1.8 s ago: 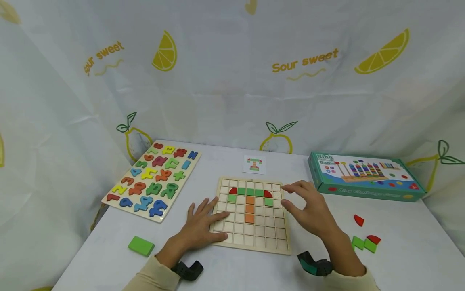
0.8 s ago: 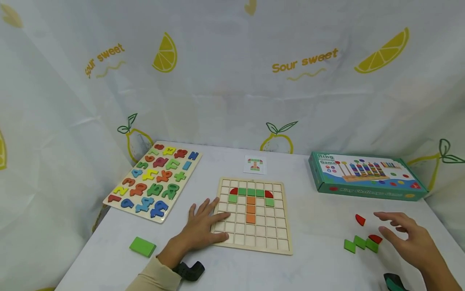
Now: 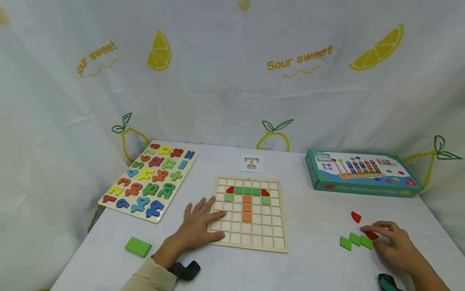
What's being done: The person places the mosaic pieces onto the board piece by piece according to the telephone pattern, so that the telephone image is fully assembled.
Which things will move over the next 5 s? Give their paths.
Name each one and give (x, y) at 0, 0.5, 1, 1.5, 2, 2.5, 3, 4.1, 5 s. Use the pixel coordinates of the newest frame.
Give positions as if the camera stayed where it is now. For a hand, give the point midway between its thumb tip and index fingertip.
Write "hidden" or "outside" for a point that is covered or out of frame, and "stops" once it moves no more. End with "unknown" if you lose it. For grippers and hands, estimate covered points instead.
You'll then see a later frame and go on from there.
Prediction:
red quarter-circle tile: (371, 235) (376, 230) (364, 215) (333, 206) (297, 204) (266, 208) (258, 217) stops
right hand: (377, 238) (378, 231) (365, 215) (334, 206) (298, 203) (267, 209) (260, 217) (283, 203) (362, 201)

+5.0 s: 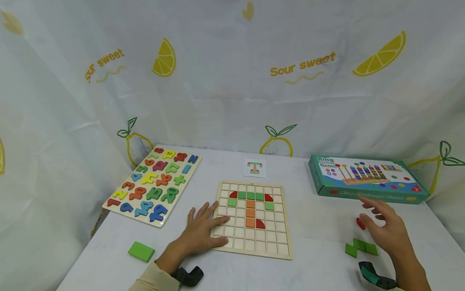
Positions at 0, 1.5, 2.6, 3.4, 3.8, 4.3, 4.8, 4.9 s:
red quarter-circle tile: (360, 223) (356, 220) (320, 202) (262, 205) (245, 211) (240, 220) stops
right hand: (367, 207) (364, 222) (327, 205) (267, 207) (250, 213) (244, 222) stops

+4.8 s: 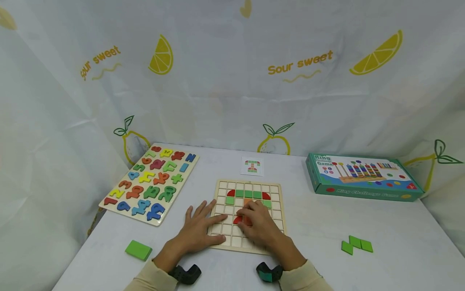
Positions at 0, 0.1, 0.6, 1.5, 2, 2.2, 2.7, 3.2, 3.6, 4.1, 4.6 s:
green square tile: (347, 247) (347, 247) (347, 247) (347, 247) (347, 247) (347, 247) (347, 243) (345, 231) (331, 219) (295, 214) (267, 219)
right hand: (242, 221) (243, 219) (262, 206) (337, 215) (352, 237) (352, 242) (351, 245) (349, 233) (335, 224) (301, 217) (272, 223)

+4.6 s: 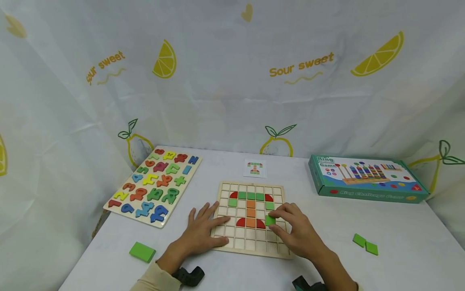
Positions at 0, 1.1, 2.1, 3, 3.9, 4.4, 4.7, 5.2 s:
green square tile: (270, 220) (261, 234) stops
green square tile: (371, 248) (371, 248) hidden (372, 247) (374, 233) (350, 219) (330, 216) (290, 213)
right hand: (275, 224) (265, 237) (325, 224) (371, 247) (380, 235) (354, 223) (334, 219) (294, 216)

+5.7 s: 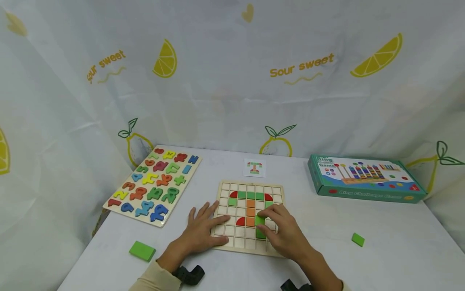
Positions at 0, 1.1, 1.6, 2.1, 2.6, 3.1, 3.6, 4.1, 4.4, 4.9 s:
green square tile: (260, 220) (251, 231) stops
green square tile: (357, 239) (357, 239) (357, 239) (357, 239) (357, 239) (357, 239) (358, 236) (357, 228) (348, 217) (316, 211)
right hand: (262, 224) (254, 235) (266, 225) (303, 221) (339, 221) (357, 228) (362, 239) (362, 231) (351, 221) (320, 216)

